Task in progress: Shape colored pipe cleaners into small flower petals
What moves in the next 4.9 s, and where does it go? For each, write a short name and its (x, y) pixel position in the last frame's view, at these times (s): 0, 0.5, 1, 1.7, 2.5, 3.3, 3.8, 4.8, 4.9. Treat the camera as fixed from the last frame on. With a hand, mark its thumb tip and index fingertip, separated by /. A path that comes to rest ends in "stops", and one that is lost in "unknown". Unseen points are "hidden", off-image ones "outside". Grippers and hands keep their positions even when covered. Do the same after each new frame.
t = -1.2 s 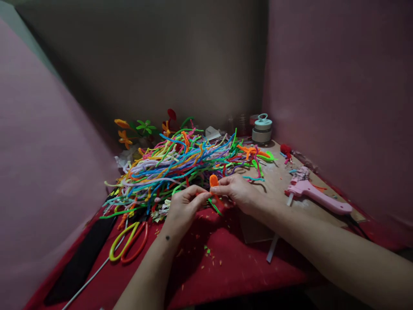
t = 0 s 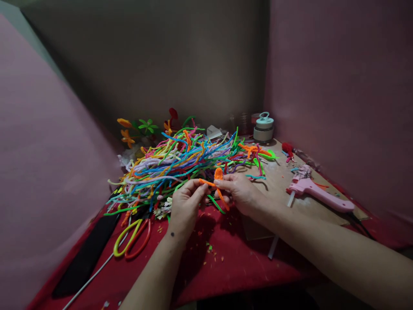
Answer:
left hand: (210, 186)/(208, 186) (221, 194)/(220, 200) (226, 197)/(228, 207) (205, 189)/(202, 193) (204, 188)/(202, 193) (208, 191)/(207, 197) (205, 190)/(208, 189) (210, 189)/(213, 193) (203, 183)/(213, 192)
right hand: (213, 183)/(218, 189) (212, 183)/(216, 187) (217, 180)/(220, 186) (212, 183)/(212, 191) (212, 190)/(216, 193) (214, 192)/(217, 196) (213, 187)/(213, 187) stops

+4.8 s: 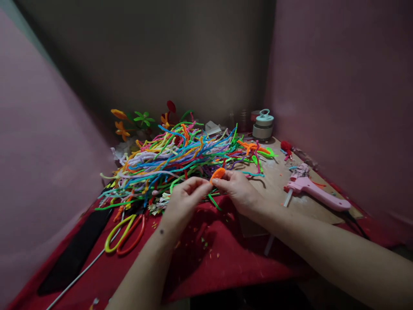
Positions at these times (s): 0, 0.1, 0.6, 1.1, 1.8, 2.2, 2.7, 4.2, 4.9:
orange pipe cleaner petal: (214, 178) (211, 181) (210, 184) (210, 182) (215, 179) (218, 178) (211, 180) (229, 148) (253, 143)
left hand: (208, 184)/(211, 188) (201, 179)/(211, 188) (211, 193)/(217, 200) (202, 182)/(213, 190) (208, 194)/(210, 198) (203, 193)/(208, 189) (215, 189)/(213, 190) (225, 157)/(222, 162) (248, 148)/(246, 151)
right hand: (212, 182)/(214, 183) (211, 181)/(213, 182) (210, 185)/(210, 185) (211, 180)/(213, 180) (216, 178)/(216, 179) (216, 177)/(222, 182) (212, 183)/(211, 184) (205, 203)/(206, 209) (208, 200)/(203, 199)

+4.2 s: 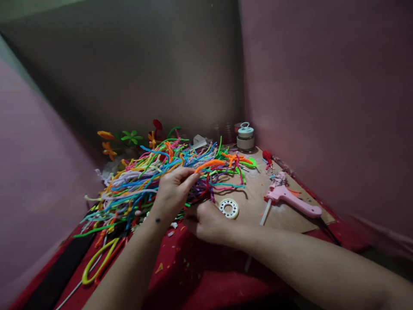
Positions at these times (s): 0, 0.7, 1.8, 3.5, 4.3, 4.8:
orange pipe cleaner petal: (205, 165) (235, 156) (232, 149) (231, 159) stops
left hand: (201, 175)/(200, 179) (231, 161)/(230, 164) (231, 157)/(225, 162) (192, 194)/(195, 194) (194, 199)/(195, 203) (137, 180)/(141, 178)
right hand: (186, 221)/(187, 228) (191, 217)/(187, 217) (194, 216)/(192, 217) (192, 216)/(190, 219) (194, 215)/(194, 224) (191, 203)/(206, 212)

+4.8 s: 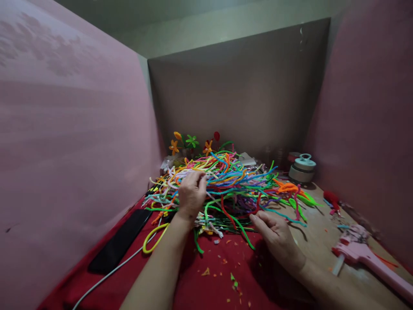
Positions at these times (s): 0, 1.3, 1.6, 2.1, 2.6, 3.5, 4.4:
lavender pipe cleaner: hidden hidden hidden (219, 181) (224, 178) (253, 189) (268, 220)
left hand: (206, 178)/(208, 177) (226, 195)/(225, 199) (223, 196)/(224, 196) (215, 188)/(213, 179) (214, 189)/(212, 182) (243, 203)/(252, 192) (230, 186)/(226, 191)
right hand: (252, 217)/(265, 233) (231, 178)/(227, 180) (227, 185)/(220, 180) (227, 177)/(226, 177) (240, 173)/(238, 176) (250, 191)/(255, 194) (277, 184)/(266, 186)

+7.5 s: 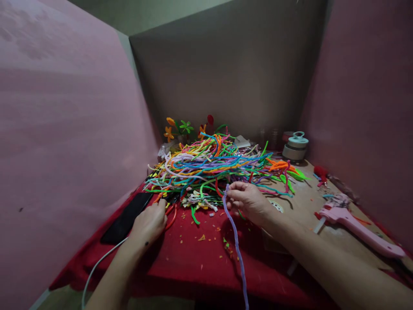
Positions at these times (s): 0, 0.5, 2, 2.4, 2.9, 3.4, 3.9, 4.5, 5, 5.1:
lavender pipe cleaner: (237, 247) (242, 245) (256, 249) (258, 249) (261, 247) (280, 244) (269, 241) (255, 235) (226, 197) (227, 198)
scissors with yellow and red handles: (164, 209) (153, 229) (206, 222) (206, 222) (206, 223) (161, 226) (170, 206) stops
left hand: (164, 213)/(165, 213) (144, 237)/(147, 230) (192, 232)/(202, 213) (192, 233)/(203, 215) (194, 235)/(204, 216) (165, 230)/(159, 236) (174, 206)/(169, 209) (258, 254)/(271, 247) (184, 190)/(191, 184) (179, 188)/(188, 183)
right hand: (226, 194)/(229, 194) (228, 190)/(232, 190) (227, 201)/(227, 201) (227, 201)/(228, 202) (226, 200)/(230, 200) (230, 193)/(233, 195) (238, 181)/(239, 181) (251, 171)/(255, 173) (251, 168)/(256, 171) (252, 168)/(255, 169)

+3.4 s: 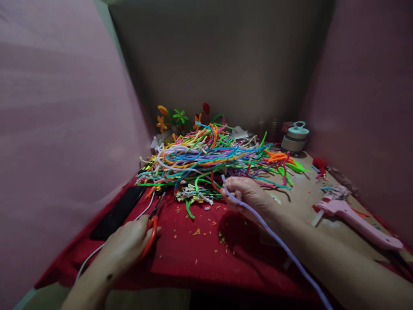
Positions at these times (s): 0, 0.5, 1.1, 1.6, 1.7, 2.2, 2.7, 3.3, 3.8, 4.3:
lavender pipe cleaner: (277, 240) (265, 235) (251, 230) (221, 191) (222, 192) (225, 191) (228, 214) (226, 171) (227, 169) (222, 169)
scissors with yellow and red handles: (152, 221) (162, 200) (157, 206) stops
left hand: (157, 224)/(151, 231) (166, 200)/(162, 203) (254, 251)/(267, 243) (173, 184)/(181, 178) (167, 183)/(178, 177) (184, 178)/(193, 176) (240, 164)/(242, 165) (228, 164)/(220, 173) (219, 160)/(223, 166) (209, 157)/(213, 158)
right hand: (225, 187)/(228, 189) (234, 174)/(236, 174) (248, 163)/(253, 165) (249, 160)/(254, 163) (249, 160)/(252, 161) (250, 154)/(254, 156) (246, 154)/(236, 167) (228, 176)/(230, 184) (232, 175)/(230, 183) (223, 181)/(222, 185)

